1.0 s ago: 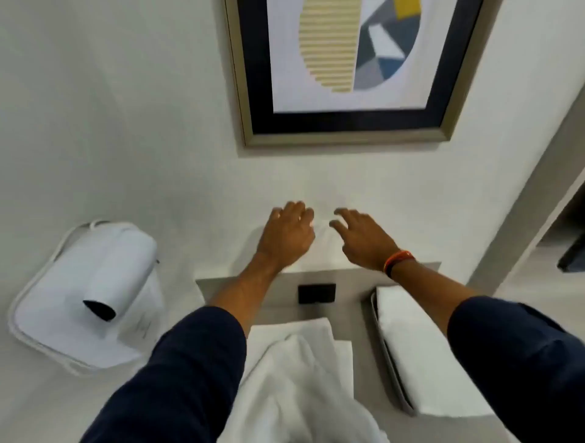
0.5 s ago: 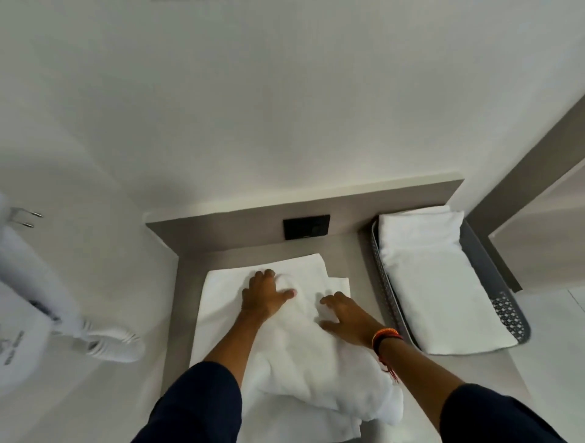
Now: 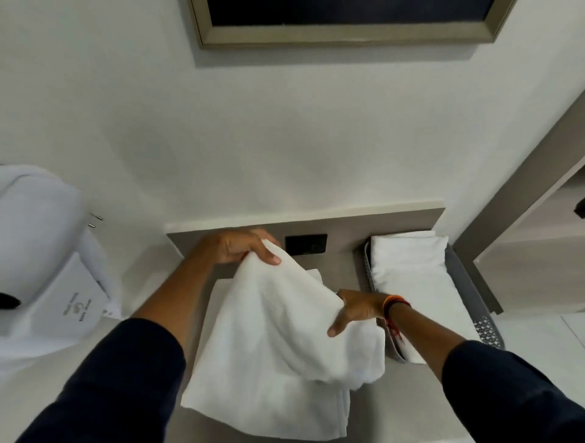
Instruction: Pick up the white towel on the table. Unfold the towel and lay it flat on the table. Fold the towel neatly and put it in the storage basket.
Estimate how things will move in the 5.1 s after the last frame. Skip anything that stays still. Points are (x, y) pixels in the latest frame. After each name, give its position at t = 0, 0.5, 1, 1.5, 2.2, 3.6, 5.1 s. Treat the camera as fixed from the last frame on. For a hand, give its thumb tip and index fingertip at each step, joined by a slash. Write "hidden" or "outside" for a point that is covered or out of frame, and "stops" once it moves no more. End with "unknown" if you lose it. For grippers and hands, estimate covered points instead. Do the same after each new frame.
white towel: (279, 347) (275, 289) (263, 146) (263, 169) (267, 188) (297, 345) (299, 362)
left hand: (276, 267)/(281, 267) (186, 172)/(169, 167) outside outside (82, 39)/(72, 49) (294, 328)/(279, 303) (255, 353)/(256, 344)
right hand: (332, 339)/(323, 322) (362, 187)/(366, 172) outside outside (405, 15)/(405, 11) (310, 332)/(313, 305) (357, 344)/(354, 342)

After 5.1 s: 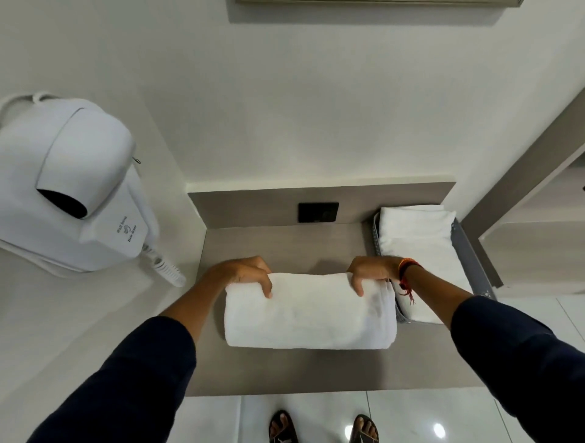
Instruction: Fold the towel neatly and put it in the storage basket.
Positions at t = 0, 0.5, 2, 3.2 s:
white towel: (309, 311) (311, 308) (379, 277) (454, 275)
left hand: (270, 298)/(270, 293) (271, 285)/(271, 272) (374, 264)/(344, 238) (441, 237)/(426, 209)
right hand: (364, 296)/(360, 296) (341, 287)/(341, 267) (383, 261)/(393, 229) (453, 233)/(461, 208)

